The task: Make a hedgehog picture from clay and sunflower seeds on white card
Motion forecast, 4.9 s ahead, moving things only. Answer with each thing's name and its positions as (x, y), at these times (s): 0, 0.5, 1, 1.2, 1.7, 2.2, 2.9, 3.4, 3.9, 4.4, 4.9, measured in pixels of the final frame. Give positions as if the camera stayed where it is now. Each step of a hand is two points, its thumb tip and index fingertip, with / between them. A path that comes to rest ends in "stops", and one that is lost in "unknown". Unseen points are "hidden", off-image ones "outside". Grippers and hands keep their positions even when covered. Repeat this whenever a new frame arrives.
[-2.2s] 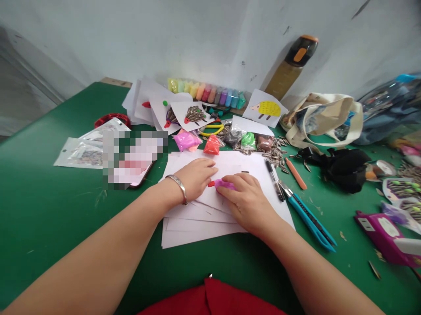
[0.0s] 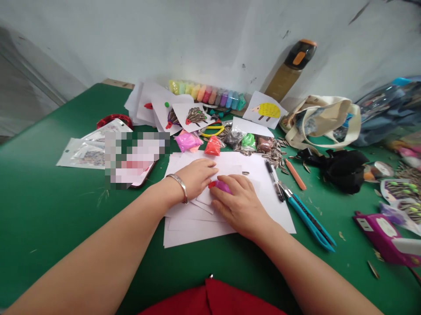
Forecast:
single sunflower seed: (245, 173) (243, 172) hidden hidden hidden (229, 171) (229, 170) (229, 168) (225, 175) (222, 177) (219, 180)
right hand: (215, 200)/(211, 192) (247, 174)/(239, 171) (247, 172)/(242, 175) (241, 167)/(237, 169) (232, 179)/(220, 175) (233, 172)/(228, 167) (232, 171)/(226, 166) (231, 169)/(225, 164) (233, 174)/(221, 177) (231, 174)/(224, 179) (226, 176)/(219, 180)

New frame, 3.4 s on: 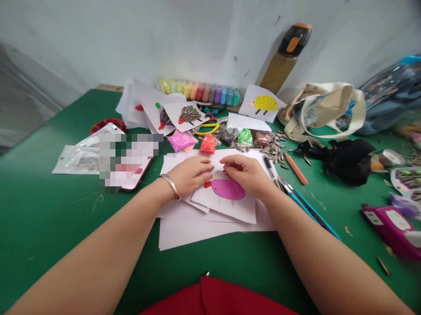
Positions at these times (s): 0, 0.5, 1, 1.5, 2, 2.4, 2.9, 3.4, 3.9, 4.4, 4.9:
single sunflower seed: (224, 167) (221, 175) (218, 177) (215, 179) hidden hidden hidden hidden hidden hidden hidden
right hand: (226, 168)/(220, 163) (229, 172)/(217, 177) (228, 173)/(220, 178) (222, 175)/(214, 179) (212, 180)/(203, 186) (210, 180)/(204, 188) (209, 179)/(205, 189) (209, 178)/(206, 188) stops

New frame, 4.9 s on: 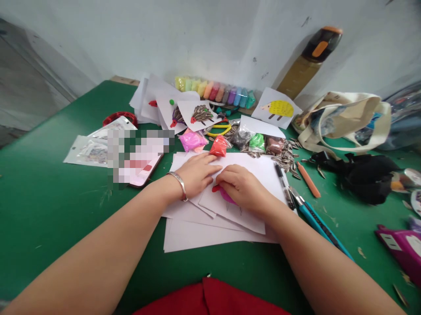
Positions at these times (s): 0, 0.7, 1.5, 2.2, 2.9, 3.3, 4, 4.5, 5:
right hand: (222, 182)/(216, 190) (219, 188)/(214, 194) (219, 188)/(214, 193) (219, 188)/(214, 192) (255, 180)/(247, 183) stops

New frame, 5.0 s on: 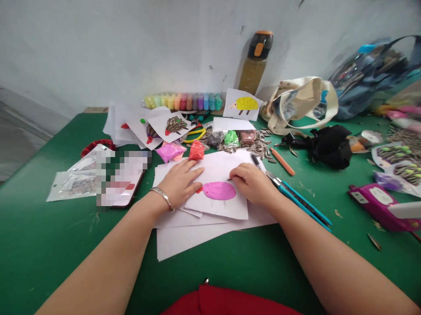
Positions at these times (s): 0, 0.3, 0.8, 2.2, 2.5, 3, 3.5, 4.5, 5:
single sunflower seed: (229, 179) (229, 179) (229, 180) hidden hidden hidden hidden (204, 187) (203, 187)
right hand: (235, 176)/(230, 182) (235, 176)/(231, 182) (235, 176)/(231, 182) (201, 186)/(197, 193) (201, 184)/(197, 192) (201, 185)/(197, 193) (202, 184)/(198, 191) (212, 182)/(207, 189) (212, 183)/(206, 191)

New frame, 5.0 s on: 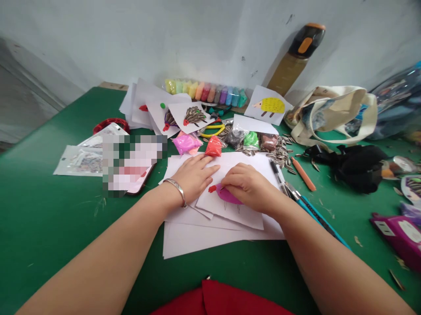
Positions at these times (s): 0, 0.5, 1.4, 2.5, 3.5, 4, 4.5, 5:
small plastic bag of black clay: (235, 137) (235, 137) (235, 137) (235, 137) (232, 139) (217, 159) (206, 170) (205, 172)
single sunflower seed: (221, 187) (221, 188) (223, 187) (238, 167) (238, 169) hidden hidden hidden
left hand: (212, 178)/(220, 170) (212, 178)/(219, 170) (212, 178)/(220, 170) (211, 176)/(217, 168) (206, 169)/(212, 168) (224, 168)/(226, 157) (223, 165)/(216, 170) (223, 170)/(218, 171)
right hand: (228, 184)/(221, 191) (228, 184)/(221, 191) (229, 184)/(223, 191) (243, 166)/(237, 170) (244, 131)/(242, 133) (236, 158)/(236, 161) (230, 178)/(221, 181) (223, 179)/(214, 177)

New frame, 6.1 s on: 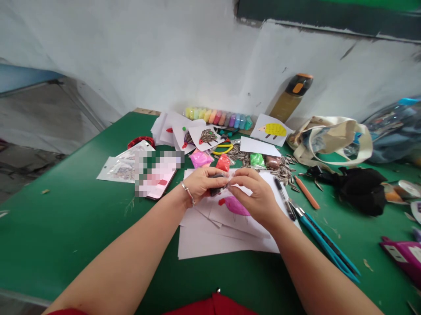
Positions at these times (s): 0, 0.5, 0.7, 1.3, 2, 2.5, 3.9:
left hand: (233, 180)/(230, 178) (234, 181)/(230, 182) (232, 177)/(229, 178) (231, 180)/(230, 175) (234, 181)/(233, 177) (234, 175)/(230, 177) (231, 171)/(226, 173)
right hand: (232, 186)/(228, 185) (230, 187)/(225, 189) (232, 186)/(225, 184) (233, 187)/(228, 182) (235, 185)/(232, 186) (239, 180)/(239, 183) (245, 175)/(242, 178)

